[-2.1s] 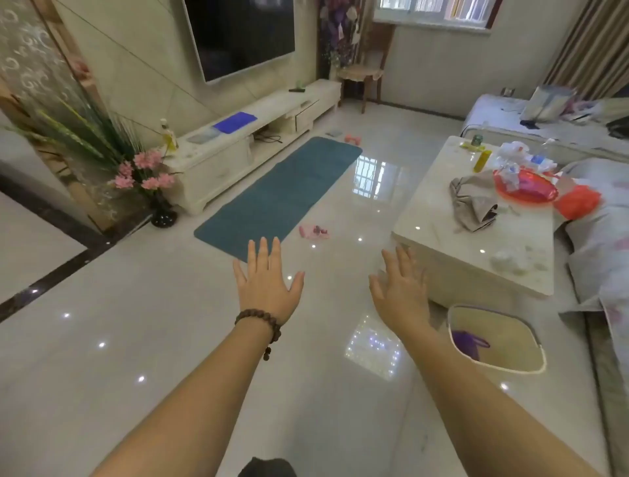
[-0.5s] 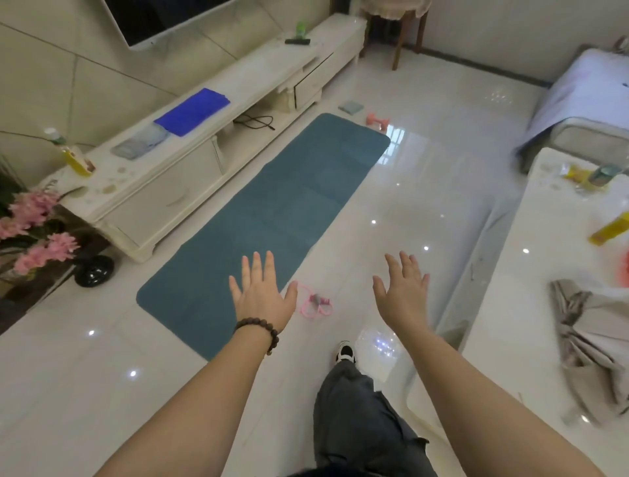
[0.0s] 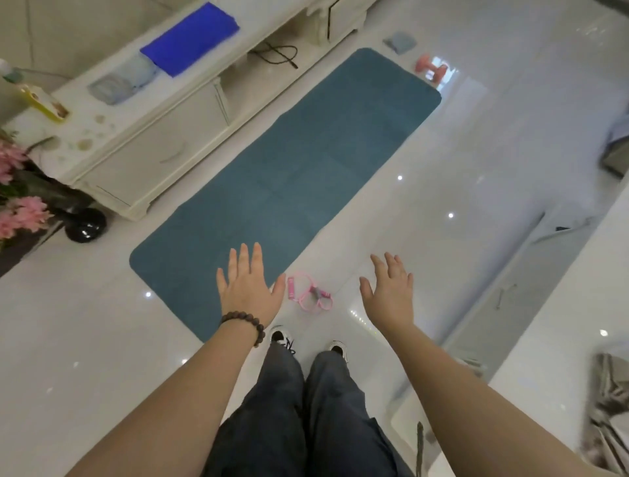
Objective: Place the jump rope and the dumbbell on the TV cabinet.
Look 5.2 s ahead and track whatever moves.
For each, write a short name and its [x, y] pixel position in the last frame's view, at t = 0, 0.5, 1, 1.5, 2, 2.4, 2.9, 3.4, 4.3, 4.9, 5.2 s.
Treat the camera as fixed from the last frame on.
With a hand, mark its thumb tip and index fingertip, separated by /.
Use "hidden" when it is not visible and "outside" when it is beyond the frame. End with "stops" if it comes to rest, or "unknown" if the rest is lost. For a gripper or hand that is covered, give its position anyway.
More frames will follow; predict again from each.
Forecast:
pink jump rope: [311, 293] [311, 293] [302, 292] [310, 277] [337, 213] [373, 194] [511, 147] outside outside outside outside
left hand: [280, 271]/[253, 241] [279, 282]/[265, 266] [280, 298]/[270, 285] [281, 280]/[273, 266] [286, 201]/[267, 176] [309, 155]/[293, 118] [444, 98]/[434, 59] outside outside outside outside
right hand: [365, 276]/[375, 254] [318, 294]/[327, 282] [312, 295]/[316, 282] [314, 276]/[316, 270] [344, 215]/[349, 204] [391, 193]/[400, 183] [534, 145]/[546, 138] outside outside outside outside

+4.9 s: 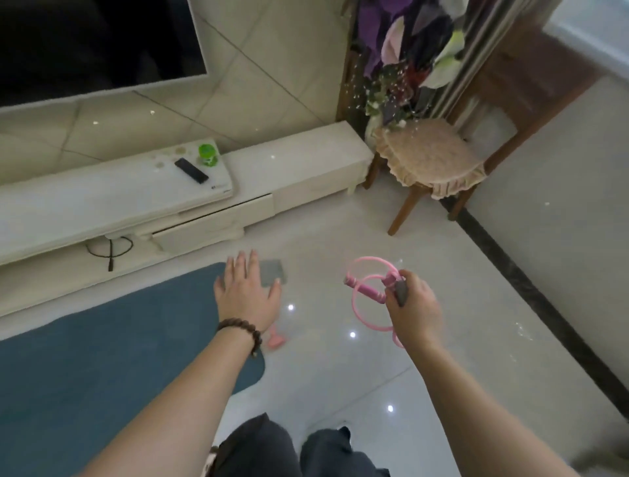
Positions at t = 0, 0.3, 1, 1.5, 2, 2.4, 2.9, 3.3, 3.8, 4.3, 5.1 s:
pink jump rope: [376, 290] [355, 246] [302, 231] [293, 278] [290, 289] [289, 270] [299, 183] [323, 145] [320, 106] [290, 113] [278, 144]
pink dumbbell: [275, 338] [275, 338] [275, 338] [275, 338] [271, 326] [271, 314] [252, 223] [263, 173] [275, 134] [258, 147] [258, 174]
left hand: [274, 275]/[250, 248] [266, 263]/[238, 244] [261, 268]/[238, 265] [276, 320]/[261, 321] [273, 327]/[271, 330] [274, 313]/[272, 316] [255, 226]/[253, 228] [267, 177]/[263, 181] [278, 137]/[277, 139] [261, 145]/[259, 147] [256, 175]/[250, 169]
right hand: [385, 288]/[392, 281] [367, 242]/[370, 233] [308, 227]/[307, 220] [297, 276]/[294, 269] [294, 287]/[291, 282] [295, 267]/[291, 261] [308, 178]/[304, 167] [334, 141]/[335, 135] [327, 103]/[326, 96] [294, 110]/[293, 105] [279, 140]/[279, 137]

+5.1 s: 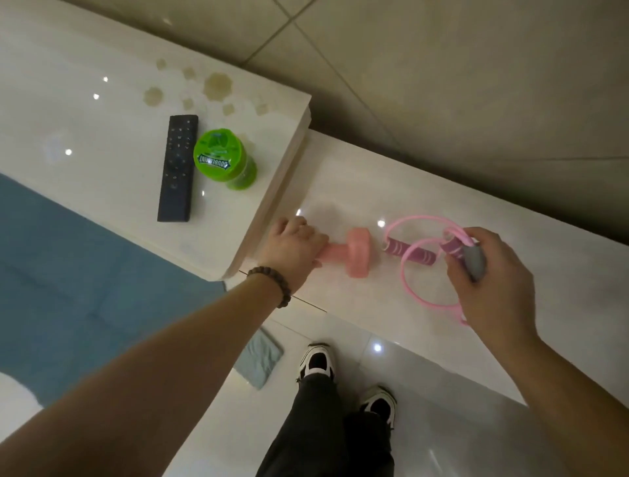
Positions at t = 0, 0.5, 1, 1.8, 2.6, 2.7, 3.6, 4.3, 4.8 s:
pink jump rope: [431, 258] [421, 264] [333, 189] [324, 194] [317, 196] [325, 189] [312, 200] [329, 206] [329, 206]
pink dumbbell: [336, 253] [327, 250] [313, 264] [306, 270] [303, 262] [302, 262] [304, 257] [287, 265] [287, 265]
left hand: [321, 259]/[326, 232] [302, 250]/[280, 220] [288, 257]/[274, 222] [322, 284]/[266, 250] [340, 294]/[319, 270] [341, 293]/[319, 269] [344, 281]/[317, 250] [166, 418]/[115, 331] unknown
right hand: [445, 256]/[457, 238] [434, 267]/[445, 248] [343, 182]/[348, 165] [338, 210]/[349, 171] [332, 205]/[327, 171] [343, 196]/[340, 165] [318, 212]/[327, 167] [350, 338]/[373, 221] unknown

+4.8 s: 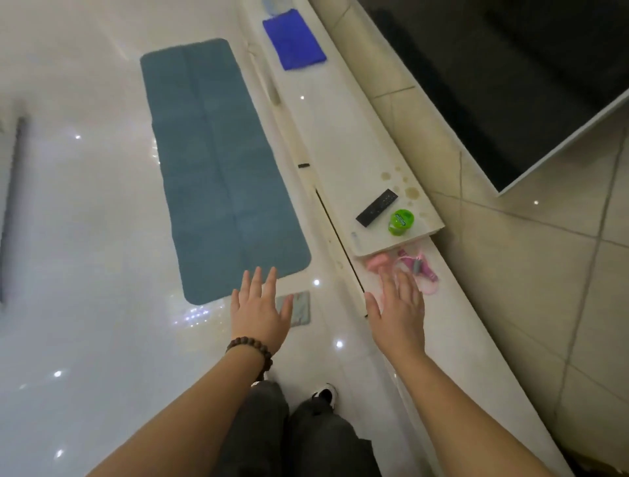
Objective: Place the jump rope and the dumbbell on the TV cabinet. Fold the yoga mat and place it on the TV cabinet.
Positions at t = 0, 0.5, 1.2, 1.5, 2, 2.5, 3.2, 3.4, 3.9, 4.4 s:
left hand: [289, 291]/[271, 265] [78, 321]/[46, 302] outside outside outside outside/[6, 2] outside outside [117, 71]/[133, 66] [152, 136]/[170, 130]
right hand: [369, 293]/[383, 269] [193, 293]/[205, 266] outside outside outside/[13, 89] [57, 64]/[81, 65] [58, 28]/[76, 37] [64, 39]/[81, 47] [115, 107]/[128, 114] [166, 156]/[179, 156]

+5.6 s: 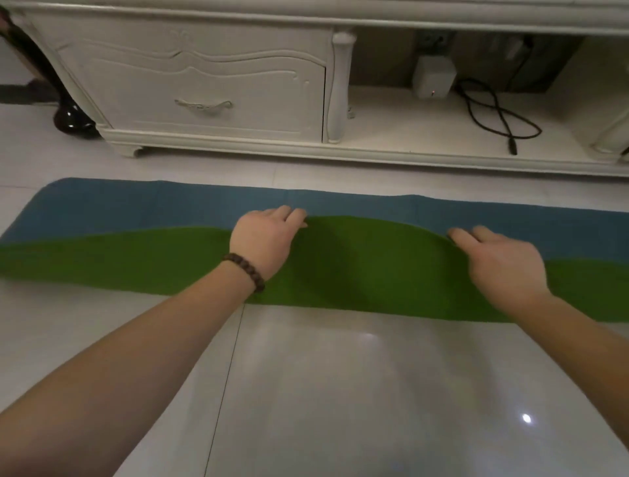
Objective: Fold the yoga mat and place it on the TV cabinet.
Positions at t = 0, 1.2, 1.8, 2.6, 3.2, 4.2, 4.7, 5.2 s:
teal and green yoga mat: [339, 256] [330, 247] [332, 255] [356, 305] [378, 310] [358, 307] [299, 293] [284, 301]
left hand: [289, 228]/[293, 219] [329, 290]/[308, 252] [300, 296]/[308, 267] [380, 389]/[380, 330] [480, 384]/[447, 318] [322, 337]/[324, 279] [123, 348]/[120, 294] [108, 324]/[139, 294]
right hand: [485, 261]/[459, 239] [373, 299]/[386, 260] [416, 301]/[388, 273] [496, 405]/[459, 338] [603, 368]/[579, 329] [460, 328]/[439, 282] [197, 333]/[189, 292] [164, 340]/[188, 303]

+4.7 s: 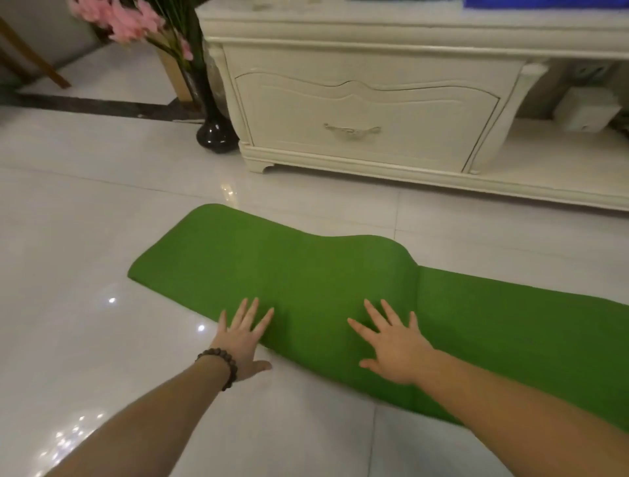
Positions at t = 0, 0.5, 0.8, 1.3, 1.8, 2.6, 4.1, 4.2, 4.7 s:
teal and green yoga mat: [432, 329] [421, 337] [421, 341] [460, 343] [543, 373] [566, 385] [625, 349] stops
left hand: [275, 361]/[272, 305] [255, 333]/[287, 308] [287, 375]/[285, 337] [371, 350]/[365, 305] outside outside unknown
right hand: [359, 361]/[347, 315] [330, 363]/[337, 325] [331, 371]/[340, 345] [437, 388]/[420, 345] outside outside unknown

